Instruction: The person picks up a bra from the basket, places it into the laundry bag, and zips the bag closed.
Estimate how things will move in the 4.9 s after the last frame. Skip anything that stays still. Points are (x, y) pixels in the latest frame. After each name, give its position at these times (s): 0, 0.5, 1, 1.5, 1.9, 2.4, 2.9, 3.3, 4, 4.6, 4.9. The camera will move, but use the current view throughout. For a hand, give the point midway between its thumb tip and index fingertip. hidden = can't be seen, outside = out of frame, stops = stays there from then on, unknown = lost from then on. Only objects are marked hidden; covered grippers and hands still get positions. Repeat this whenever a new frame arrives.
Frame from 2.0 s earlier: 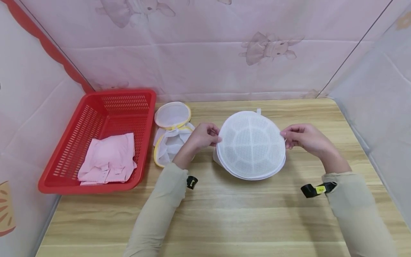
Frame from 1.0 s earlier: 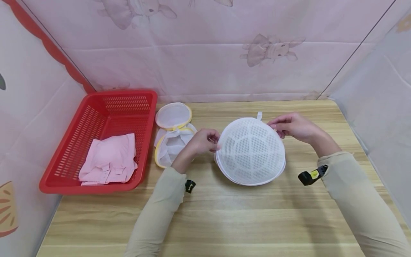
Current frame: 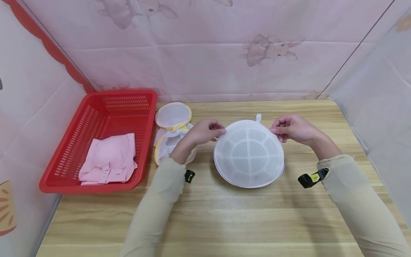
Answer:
left hand: (222, 131) (231, 130) (230, 135) (231, 138) (228, 137) (231, 129) (232, 126) (223, 125) (225, 118) (232, 128) (230, 130)
right hand: (268, 132) (266, 134) (267, 136) (268, 133) (273, 134) (275, 128) (268, 122) (276, 128) (277, 118) (271, 118) (271, 120)

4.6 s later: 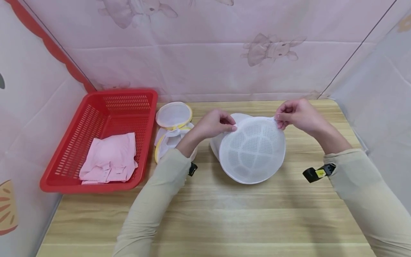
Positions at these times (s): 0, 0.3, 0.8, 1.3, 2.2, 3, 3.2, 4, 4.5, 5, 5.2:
left hand: (233, 128) (231, 129) (220, 129) (229, 126) (226, 132) (230, 127) (227, 127) (227, 125) (227, 126) (220, 127) (222, 128)
right hand: (272, 118) (272, 119) (278, 127) (277, 116) (279, 119) (273, 116) (275, 118) (274, 117) (275, 121) (279, 129) (279, 129)

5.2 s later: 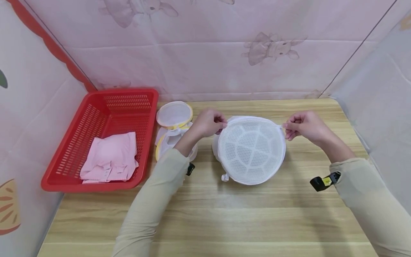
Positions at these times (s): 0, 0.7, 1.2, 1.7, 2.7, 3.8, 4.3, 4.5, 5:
round white mesh laundry bag: (251, 150) (249, 148) (248, 149) (246, 148) (249, 145) (246, 142) (247, 142) (248, 143) (248, 145)
left hand: (223, 127) (228, 119) (225, 120) (217, 121) (226, 118) (216, 119) (221, 118) stops
right hand: (281, 128) (272, 115) (271, 117) (277, 123) (272, 114) (277, 120) (273, 116) stops

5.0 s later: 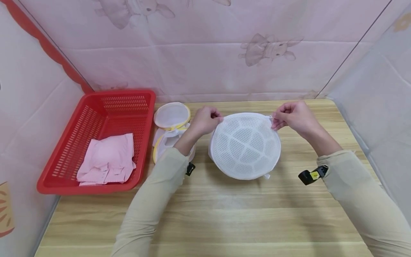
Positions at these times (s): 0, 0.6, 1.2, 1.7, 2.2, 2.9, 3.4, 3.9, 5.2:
right hand: (270, 117) (274, 123) (267, 113) (270, 115) (271, 119) (264, 110) (267, 114) (270, 119) (264, 111)

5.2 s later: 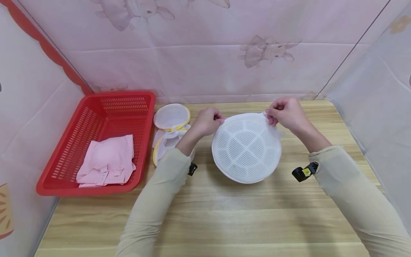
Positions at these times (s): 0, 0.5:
left hand: (220, 121) (212, 124)
right hand: (263, 113) (269, 120)

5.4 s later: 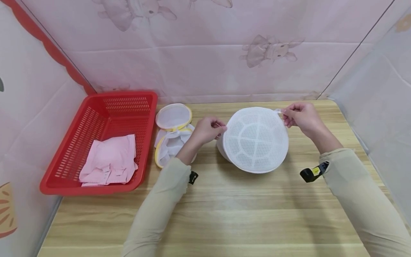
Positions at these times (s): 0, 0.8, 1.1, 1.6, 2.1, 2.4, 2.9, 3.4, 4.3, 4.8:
round white mesh laundry bag: (254, 140) (253, 140) (253, 140) (260, 131) (277, 120) stops
left hand: (223, 128) (221, 130) (213, 132) (193, 131) (174, 126) (165, 120) (143, 118) (127, 121) (114, 122) (110, 123)
right hand: (278, 112) (277, 131) (277, 131) (285, 124) (302, 119) (308, 115) (294, 108) (247, 128) (203, 156) (193, 152)

